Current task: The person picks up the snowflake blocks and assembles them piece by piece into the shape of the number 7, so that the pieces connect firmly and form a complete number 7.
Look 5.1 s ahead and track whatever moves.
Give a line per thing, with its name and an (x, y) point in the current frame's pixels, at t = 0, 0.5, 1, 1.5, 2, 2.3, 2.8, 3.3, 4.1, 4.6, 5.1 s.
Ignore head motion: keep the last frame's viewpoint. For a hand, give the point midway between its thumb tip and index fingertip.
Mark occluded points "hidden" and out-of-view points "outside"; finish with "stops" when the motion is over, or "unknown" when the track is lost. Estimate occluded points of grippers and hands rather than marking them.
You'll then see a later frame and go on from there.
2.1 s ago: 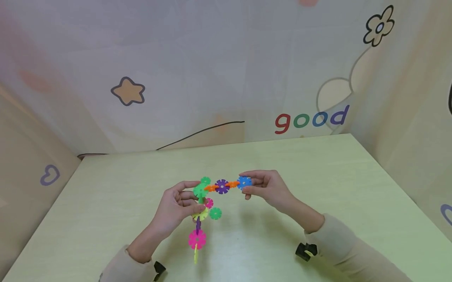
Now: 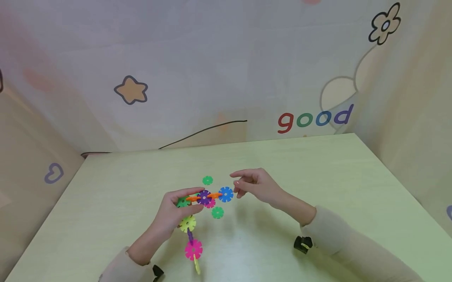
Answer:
multicolored snowflake block chain: (188, 224) (187, 225) (186, 224) (188, 222) (187, 228) (184, 222) (184, 217) (183, 215) (182, 213) (184, 215) (186, 212)
green snowflake block: (208, 180) (208, 180) (208, 180) (208, 180) (208, 180) (209, 179) (217, 174) (225, 175) (232, 184) (231, 187) (230, 188)
right hand: (234, 178) (225, 166) (214, 168) (211, 173) (209, 178) (212, 178) (221, 173) (228, 175) (237, 184) (234, 188) (233, 190)

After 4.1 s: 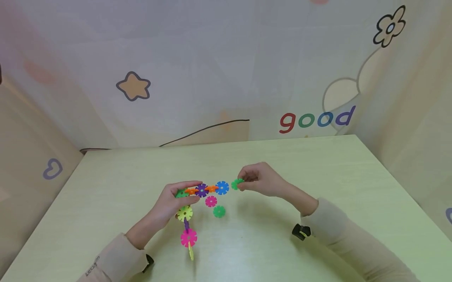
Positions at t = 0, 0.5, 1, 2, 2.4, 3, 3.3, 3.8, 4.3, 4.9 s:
multicolored snowflake block chain: (184, 212) (186, 214) (188, 211) (189, 223) (187, 234) (181, 235) (177, 233) (171, 232) (167, 225) (168, 223)
blue snowflake block: (222, 188) (224, 190) (224, 190) (223, 198) (220, 205) (214, 205) (210, 204) (203, 201) (198, 194) (199, 192)
green snowflake block: (237, 184) (236, 187) (236, 188) (235, 197) (230, 203) (224, 203) (221, 202) (213, 198) (208, 191) (208, 190)
green snowflake block: (219, 211) (219, 211) (219, 211) (219, 211) (219, 211) (219, 211) (219, 211) (219, 211) (219, 211) (225, 200)
left hand: (205, 187) (207, 187) (207, 186) (206, 197) (203, 196) (214, 203) (210, 202) (203, 199) (199, 193) (200, 192)
right hand: (240, 184) (237, 188) (236, 190) (236, 195) (233, 201) (228, 201) (231, 200) (226, 201) (221, 207) (226, 195)

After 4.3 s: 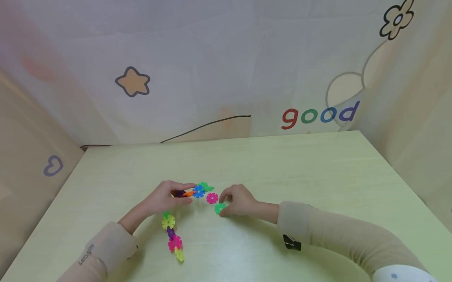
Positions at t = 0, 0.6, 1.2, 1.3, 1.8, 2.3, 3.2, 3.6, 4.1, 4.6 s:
green snowflake block: (209, 189) (210, 187) (212, 188) (213, 188) (214, 188) (213, 190) (213, 189) (214, 190) (211, 189) (206, 180)
green snowflake block: (220, 208) (226, 198) (226, 187) (226, 186) (224, 186) (222, 188) (222, 188) (222, 188) (218, 186) (215, 177)
left hand: (200, 191) (200, 189) (203, 190) (204, 190) (204, 190) (206, 190) (207, 189) (207, 189) (207, 189) (202, 182)
right hand: (223, 205) (227, 192) (227, 182) (226, 181) (225, 182) (223, 182) (223, 181) (223, 181) (220, 179) (221, 177)

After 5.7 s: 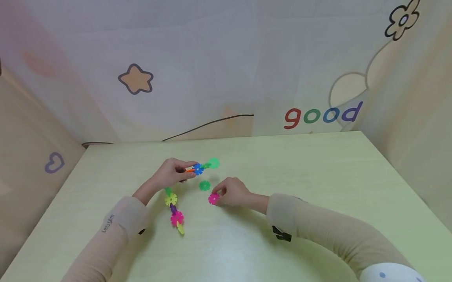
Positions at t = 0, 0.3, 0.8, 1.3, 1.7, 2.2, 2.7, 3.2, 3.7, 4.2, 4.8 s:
multicolored snowflake block chain: (171, 200) (172, 201) (172, 207) (174, 216) (175, 222) (178, 225) (177, 225) (177, 228) (172, 233) stops
blue snowflake block: (198, 169) (199, 171) (202, 178) (207, 188) (210, 193) (213, 197) (212, 196) (213, 199) (208, 204) stops
green snowflake block: (206, 166) (208, 168) (211, 175) (216, 185) (220, 191) (223, 195) (221, 193) (222, 196) (218, 202) stops
green snowflake block: (213, 164) (215, 165) (219, 172) (225, 184) (228, 189) (232, 194) (231, 193) (231, 195) (227, 201) stops
pink snowflake block: (213, 199) (219, 201) (229, 198) (238, 193) (243, 190) (243, 191) (242, 190) (242, 193) (239, 200) stops
left hand: (201, 168) (202, 170) (205, 176) (210, 185) (212, 190) (215, 194) (215, 194) (215, 196) (210, 200) stops
right hand: (216, 194) (222, 197) (230, 195) (240, 191) (245, 187) (246, 190) (244, 191) (243, 191) (229, 176) (211, 176) (209, 183)

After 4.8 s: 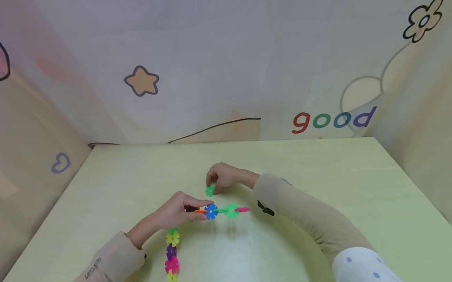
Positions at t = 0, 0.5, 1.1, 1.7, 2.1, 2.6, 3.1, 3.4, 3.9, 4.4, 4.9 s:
multicolored snowflake block chain: (172, 238) (173, 236) (173, 235) (175, 232) (179, 230) (180, 229) (181, 230) (181, 229) (192, 229) (196, 229) (200, 219)
blue snowflake block: (211, 211) (210, 209) (211, 206) (211, 202) (212, 197) (213, 198) (216, 197) (216, 197) (226, 201) (232, 204) (237, 205)
green snowflake block: (221, 211) (220, 208) (220, 205) (221, 201) (221, 195) (223, 196) (225, 195) (226, 195) (236, 199) (241, 202) (246, 206)
green snowflake block: (232, 211) (230, 207) (230, 203) (231, 198) (230, 192) (232, 193) (234, 193) (235, 193) (244, 197) (249, 200) (255, 207)
pink snowflake block: (243, 209) (242, 206) (241, 202) (241, 196) (241, 189) (242, 191) (245, 190) (245, 191) (253, 195) (257, 198) (265, 207)
green snowflake block: (210, 190) (220, 184) (237, 186) (254, 189) (258, 189) (256, 191) (257, 192) (257, 191) (265, 196) (270, 198) (277, 212)
left hand: (213, 207) (213, 204) (214, 202) (214, 198) (215, 195) (217, 195) (219, 195) (220, 194) (220, 192) (200, 201) (208, 201)
right hand: (214, 187) (220, 180) (237, 181) (252, 183) (256, 183) (253, 185) (254, 185) (254, 185) (262, 190) (266, 192) (275, 204)

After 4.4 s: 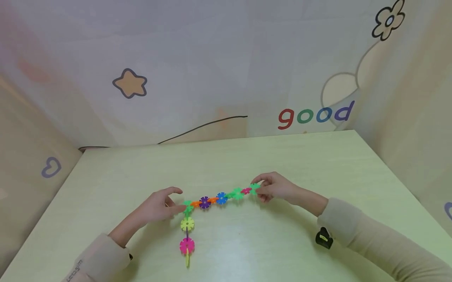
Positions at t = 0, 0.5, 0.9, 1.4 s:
multicolored snowflake block chain: (187, 224) (192, 214) (202, 193) (222, 179)
blue snowflake block: (222, 198) (227, 199) (237, 202) (246, 203)
green snowflake block: (230, 196) (236, 199) (244, 206) (248, 212)
green snowflake block: (238, 193) (244, 200) (251, 211) (251, 219)
pink snowflake block: (246, 191) (253, 199) (258, 218) (254, 230)
green snowflake block: (255, 189) (262, 201) (266, 225) (258, 240)
left hand: (191, 197) (198, 197) (209, 171) (227, 156)
right hand: (254, 186) (263, 196) (270, 217) (265, 233)

